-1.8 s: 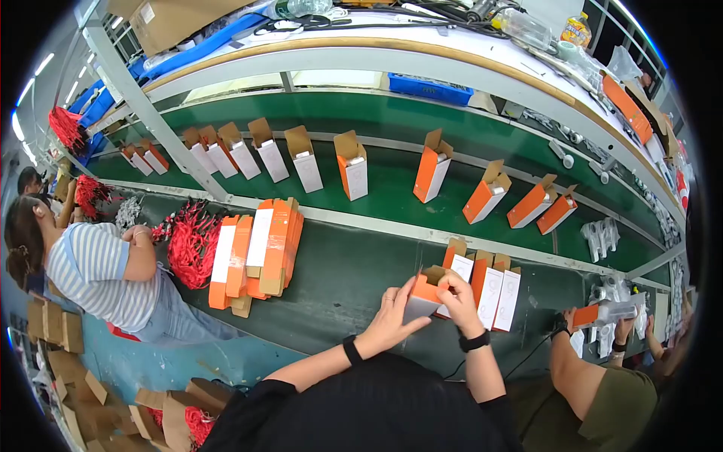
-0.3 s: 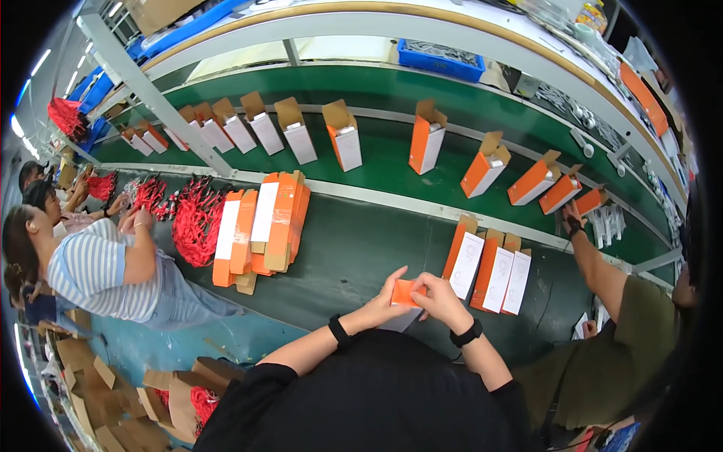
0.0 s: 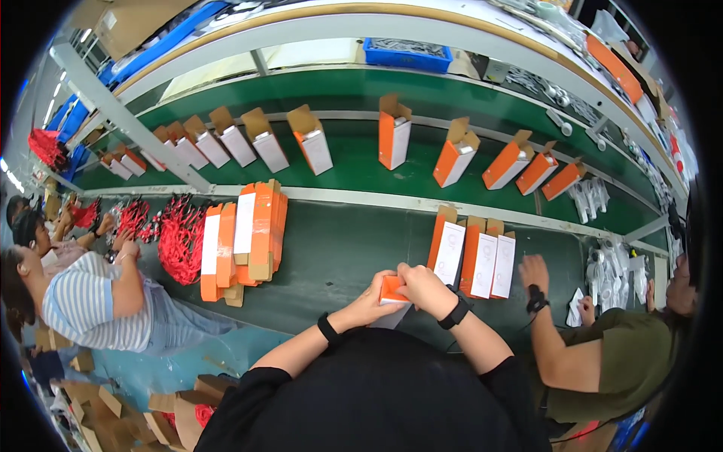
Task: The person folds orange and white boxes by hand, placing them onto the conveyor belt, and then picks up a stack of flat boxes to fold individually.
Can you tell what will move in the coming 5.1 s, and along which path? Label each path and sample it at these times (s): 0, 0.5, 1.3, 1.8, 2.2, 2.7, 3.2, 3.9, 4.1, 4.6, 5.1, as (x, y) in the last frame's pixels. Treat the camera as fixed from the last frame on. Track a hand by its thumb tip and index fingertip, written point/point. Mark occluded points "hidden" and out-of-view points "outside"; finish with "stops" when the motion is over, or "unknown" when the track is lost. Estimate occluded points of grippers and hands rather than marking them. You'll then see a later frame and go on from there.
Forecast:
orange and white box: (393, 298) (394, 260) (436, 250) stops
stack of flat boxes: (260, 227) (260, 227) (258, 232) (284, 262) (315, 287) (315, 275) (313, 274) (312, 265) (313, 266) (320, 262) (329, 266)
clear plastic strap: hidden hidden hidden hidden hidden hidden hidden (325, 287) (326, 287) (336, 288) (339, 297)
left hand: (401, 307)/(395, 274) (388, 300)/(397, 267) (244, 258)/(223, 243) (272, 263)/(272, 258) (318, 283)/(318, 274) (323, 269)/(327, 259) (323, 277)/(319, 281) (325, 281)/(327, 283) (327, 284)/(330, 287) (335, 286)/(334, 289) (333, 282)/(329, 295)
right hand: (400, 289)/(405, 282) (408, 263)/(405, 246) (272, 245)/(272, 247) (291, 273)/(298, 277) (332, 283)/(347, 270) (324, 276)/(328, 274) (317, 285)/(323, 280) (325, 303)/(330, 285) (327, 302)/(329, 287) (333, 310)/(337, 290) (343, 309)/(346, 300)

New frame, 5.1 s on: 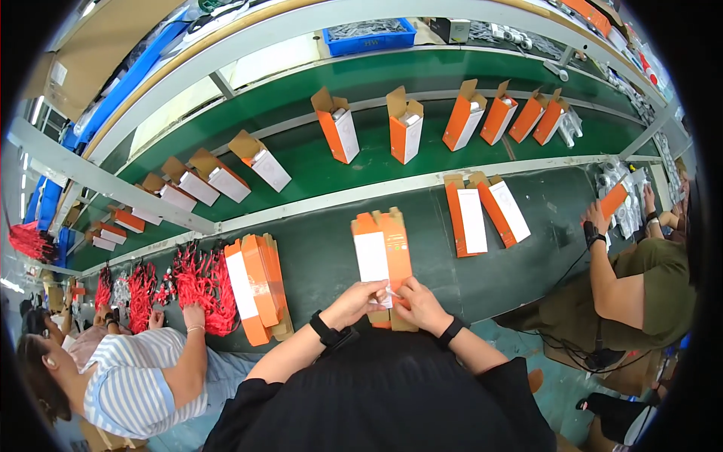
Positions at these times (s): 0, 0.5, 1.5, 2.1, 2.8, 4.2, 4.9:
stack of flat boxes: (383, 266) (387, 270) (367, 265) (362, 269) (363, 268) (360, 268) (367, 263)
clear plastic strap: (391, 294) (400, 297) (396, 297) (388, 311) (361, 329) stops
left hand: (382, 281)/(383, 295) (396, 299)/(386, 300) (376, 304)/(367, 314) (355, 338)/(345, 341) (358, 287)/(321, 266) (366, 283)/(341, 276) (394, 278)/(349, 269)
right hand: (399, 304)/(399, 294) (402, 304)/(415, 302) (398, 274)/(408, 276) (402, 270)/(403, 268) (401, 237)/(405, 240) (378, 262)/(380, 254) (381, 265)/(393, 231)

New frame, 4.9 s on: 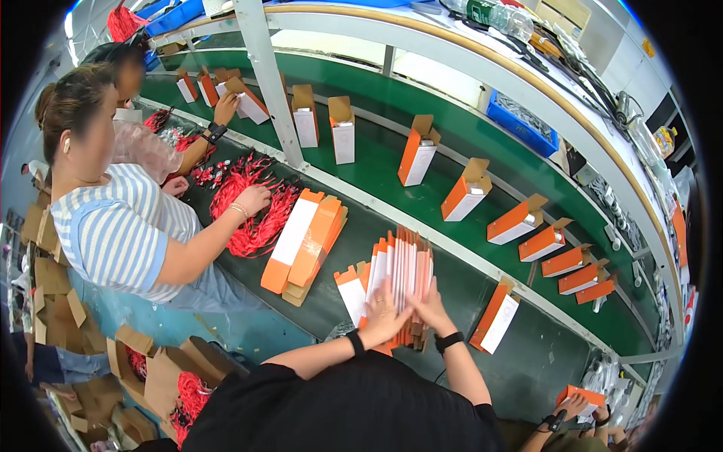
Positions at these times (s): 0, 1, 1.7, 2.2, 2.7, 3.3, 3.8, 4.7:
stack of flat boxes: (398, 285) (435, 292) (433, 282) (424, 276) (430, 275) (409, 284) (400, 297) (406, 299)
clear plastic strap: (339, 332) hidden (404, 353) hidden hidden hidden hidden hidden
orange and white box: hidden hidden hidden hidden hidden hidden (413, 307) (455, 352)
left hand: (409, 310)/(382, 279) (437, 312)/(419, 283) (388, 360)/(384, 351) (262, 374)/(259, 354) (425, 292)/(392, 266) (395, 295)/(383, 284) (395, 313)/(381, 283) (453, 376)/(460, 329)
right hand: (408, 294)/(431, 276) (435, 301)/(452, 289) (427, 289)/(465, 267) (435, 287)/(459, 270) (455, 286)/(471, 284) (412, 294)/(444, 281) (431, 314)/(434, 315) (496, 348)/(499, 354)

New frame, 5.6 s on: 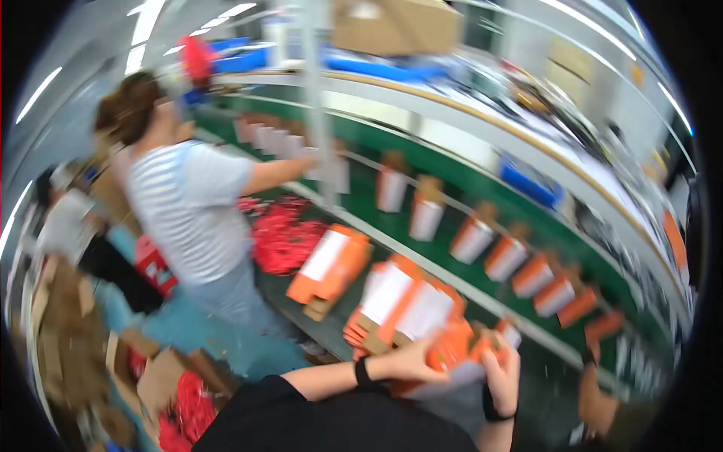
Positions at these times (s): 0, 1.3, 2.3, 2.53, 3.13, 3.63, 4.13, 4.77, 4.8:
orange and white box: (454, 356) (495, 363) (513, 383) (531, 386) (556, 389) stops
orange and white box: hidden hidden hidden hidden (446, 346) (493, 361) (489, 385) (505, 394) (507, 395)
left hand: (448, 378)/(457, 323) (454, 373)/(476, 351) (467, 426)/(501, 412) (455, 369)/(461, 333) (443, 362)/(443, 326) (471, 390)/(493, 347) (469, 410)/(501, 364) (482, 412)/(508, 369) (485, 413)/(509, 370)
right hand: (490, 353)/(484, 338) (473, 377)/(470, 368) (489, 397)/(479, 387) (520, 400)/(532, 390) (453, 342)/(452, 343) (525, 362)/(517, 362) (513, 394)/(499, 399) (522, 407)/(521, 393) (525, 408)/(525, 393)

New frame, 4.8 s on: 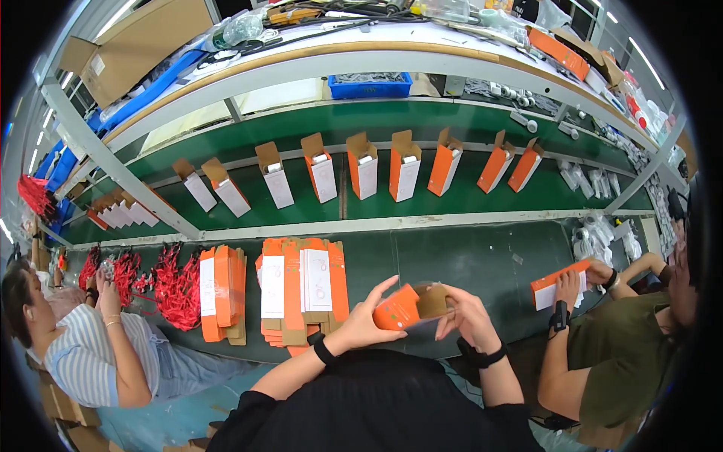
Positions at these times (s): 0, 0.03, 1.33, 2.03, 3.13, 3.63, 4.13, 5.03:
orange and white box: (411, 308) (413, 312) (439, 288) (473, 290) (487, 268) (609, 238) stops
orange and white box: hidden hidden hidden hidden hidden (355, 278) (405, 281) (427, 310)
left hand: (402, 338)/(397, 280) (405, 338)/(400, 280) (417, 311)/(408, 276) (424, 328)/(424, 290) (396, 295)/(379, 261) (370, 293)/(346, 269) (416, 312)/(381, 262) (435, 339)/(445, 287)
right hand: (442, 311)/(430, 295) (444, 311)/(434, 294) (433, 308)/(435, 278) (438, 316)/(437, 303) (482, 274)/(489, 262) (370, 279)/(371, 280) (424, 289)/(413, 293) (464, 304)/(462, 308)

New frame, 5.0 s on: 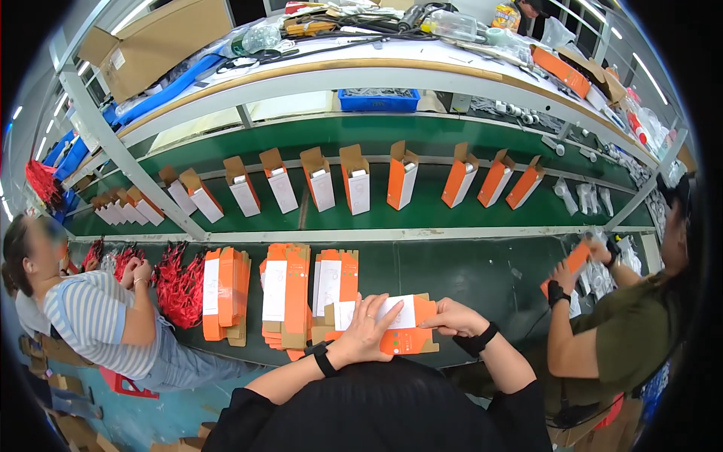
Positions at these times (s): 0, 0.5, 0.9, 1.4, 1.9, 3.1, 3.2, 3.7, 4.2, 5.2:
orange and white box: (382, 324) (404, 333) (425, 322) (436, 328) (437, 320) (450, 339) (452, 331) (491, 280) (497, 279) (497, 279)
orange and white box: hidden hidden hidden hidden hidden hidden hidden (352, 287) (383, 293) (407, 327)
left hand: (391, 354)/(400, 302) (410, 354)/(419, 304) (414, 348)/(420, 294) (428, 325)/(431, 305) (425, 319)/(428, 292) (445, 354)/(450, 323) (448, 347)/(454, 318) (374, 307)/(338, 280) (384, 329)/(364, 286) (429, 349)/(436, 304)
right hand: (422, 321)/(420, 325) (436, 332)/(432, 334) (444, 313)/(440, 304) (440, 320)/(437, 304) (438, 323)/(450, 290) (452, 337)/(451, 328) (475, 320)/(461, 310) (487, 300)/(503, 288) (417, 275)/(415, 277) (422, 329)/(418, 337)

